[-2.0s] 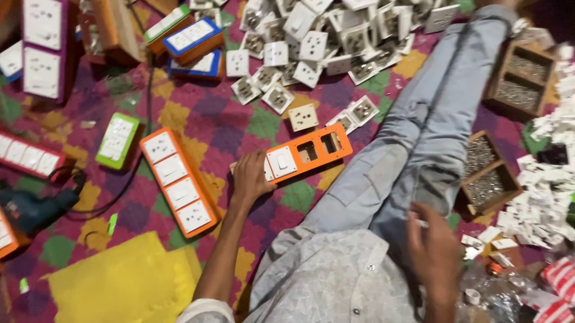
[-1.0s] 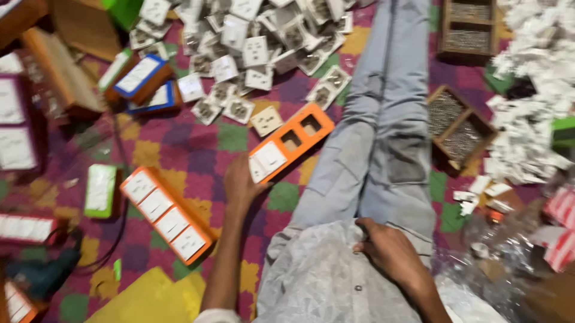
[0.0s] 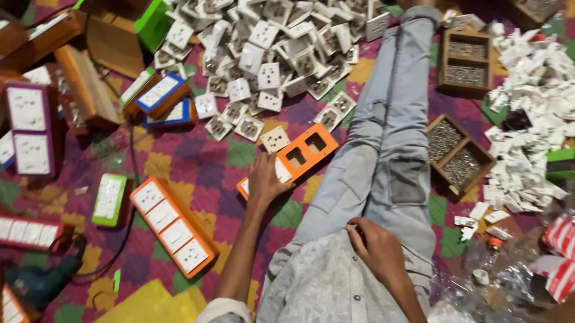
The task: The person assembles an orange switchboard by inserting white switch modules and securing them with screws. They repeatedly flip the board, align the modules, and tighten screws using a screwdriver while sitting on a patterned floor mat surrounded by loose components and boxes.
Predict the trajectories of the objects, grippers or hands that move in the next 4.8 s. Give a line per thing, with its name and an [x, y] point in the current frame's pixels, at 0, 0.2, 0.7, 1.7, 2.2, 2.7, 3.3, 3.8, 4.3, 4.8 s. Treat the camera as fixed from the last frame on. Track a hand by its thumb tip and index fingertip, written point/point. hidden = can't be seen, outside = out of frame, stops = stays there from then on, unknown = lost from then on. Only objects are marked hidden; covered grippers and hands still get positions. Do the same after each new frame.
orange switchboard faceplate with white modules: [287, 164] [289, 159] [388, 185] [411, 206] [404, 209] [342, 119] [328, 126] [401, 193] [401, 205] [405, 212]
left hand: [292, 185]/[275, 153] [293, 182]/[276, 149] [367, 209]/[382, 156] [350, 227]/[344, 169] [359, 218]/[385, 189] [319, 175]/[347, 156] [293, 168]/[343, 154] [360, 213]/[360, 169] [365, 228]/[364, 175] [362, 228]/[371, 190]
right hand: [349, 228]/[352, 224] [352, 229]/[354, 223] [468, 199]/[454, 191] [492, 240]/[474, 234] [495, 241]/[473, 239] [517, 242]/[478, 225] [486, 239]/[455, 230] [397, 245]/[383, 242] [372, 237]/[393, 189] [383, 236]/[396, 195]

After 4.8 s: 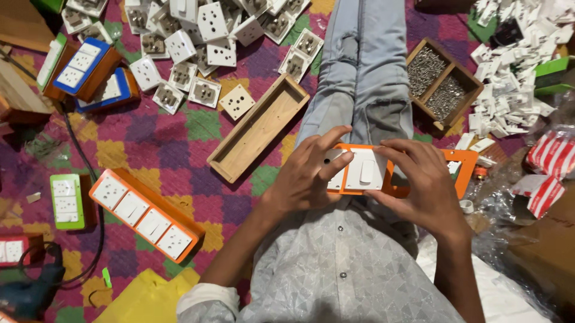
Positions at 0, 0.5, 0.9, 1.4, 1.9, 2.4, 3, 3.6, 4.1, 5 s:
orange switchboard faceplate with white modules: [390, 171] [390, 163] [385, 161] [384, 164] [381, 164] [385, 167] [386, 165] [385, 166] [387, 166] [392, 145]
left hand: [347, 188]/[350, 152] [355, 179]/[359, 124] [360, 180]/[363, 134] [354, 182]/[359, 137] [358, 187]/[357, 145] [358, 189]/[367, 160] [359, 187]/[369, 156] [359, 187]/[370, 157] [361, 187]/[370, 158] [357, 176]/[365, 133]
right hand: [369, 192]/[379, 149] [367, 180]/[377, 141] [357, 180]/[374, 139] [433, 82]/[432, 77] [416, 89]/[422, 85] [451, 74]/[453, 69] [386, 171]/[388, 164] [387, 162]/[389, 155] [407, 158]/[422, 161] [518, 161]/[489, 145]

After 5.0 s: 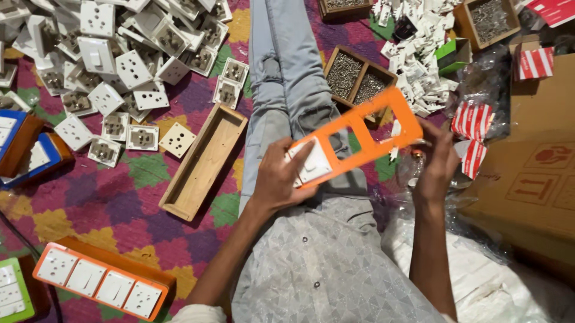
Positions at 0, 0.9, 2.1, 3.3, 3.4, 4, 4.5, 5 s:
orange switchboard faceplate with white modules: [337, 146] [295, 123] [300, 125] [298, 125] [298, 125] stops
left hand: [314, 182]/[309, 141] [271, 164]/[311, 147] [280, 160]/[313, 146] [276, 156]/[309, 146] stops
right hand: [444, 134]/[419, 125] [367, 107]/[369, 101] [327, 142]/[327, 135] [315, 141]/[316, 133] [314, 141]/[315, 134] [315, 152]/[317, 134] [311, 152]/[315, 140] [313, 155]/[315, 134]

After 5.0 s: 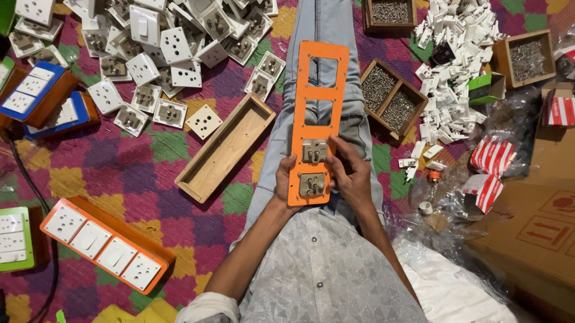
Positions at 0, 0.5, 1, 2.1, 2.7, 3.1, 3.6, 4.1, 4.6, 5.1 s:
orange switchboard faceplate with white modules: [317, 126] [318, 125] [341, 124] [319, 142] [317, 145] [318, 146] stops
left hand: [292, 153]/[323, 147] [293, 154]/[324, 148] [324, 180]/[307, 138] [321, 166]/[317, 152] [321, 167]/[316, 154] [323, 169]/[316, 154] stops
right hand: [329, 159]/[335, 140] [330, 157]/[337, 141] [350, 169]/[350, 148] [328, 181]/[336, 158] [389, 111]/[393, 105] [388, 109]/[393, 101] [375, 103]/[379, 99] [381, 100]/[384, 97] [380, 101]/[376, 91] [377, 99]/[379, 96]

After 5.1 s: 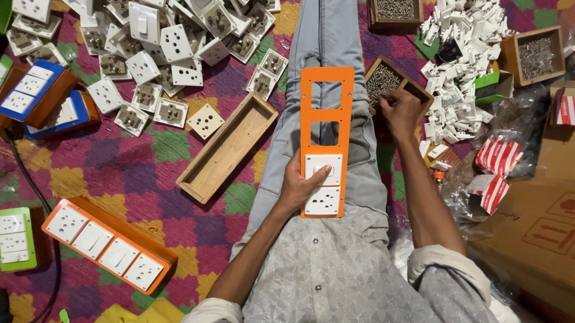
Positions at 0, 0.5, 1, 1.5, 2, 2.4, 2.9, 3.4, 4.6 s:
orange switchboard faceplate with white modules: [324, 145] [325, 145] [327, 143] [332, 147] [304, 134] [304, 136] [299, 161] [303, 188] [310, 140]
left hand: [330, 168]/[322, 154] [330, 166]/[324, 151] [331, 167]/[324, 152] [335, 171]/[328, 155] [317, 157]/[309, 143] [314, 161]/[282, 130] [310, 207]/[320, 156] [290, 213]/[304, 170] [290, 147]/[322, 135]
right hand: [381, 97]/[383, 94] [390, 110]/[398, 107] [351, 159]/[353, 158] [341, 161]/[357, 155] [343, 168]/[337, 164] [328, 177]/[330, 170] [339, 189]/[338, 182] [383, 158]/[372, 157] [394, 115]/[397, 109]

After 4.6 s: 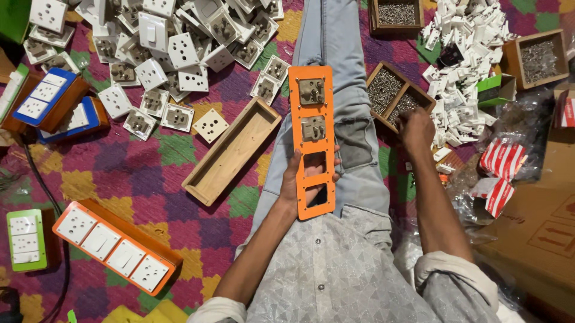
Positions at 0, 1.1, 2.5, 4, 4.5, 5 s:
orange switchboard faceplate with white modules: [314, 144] [316, 144] [310, 143] [311, 135] [331, 169] [326, 174]
left hand: [294, 150]/[325, 139] [298, 149]/[327, 139] [293, 147]/[318, 139] [309, 162]/[311, 132] [323, 152]/[316, 134] [327, 152]/[326, 145]
right hand: [398, 119]/[400, 113] [378, 123]/[381, 120] [320, 155]/[328, 147] [337, 158]/[337, 139] [348, 181]/[339, 172] [380, 106]/[387, 100]

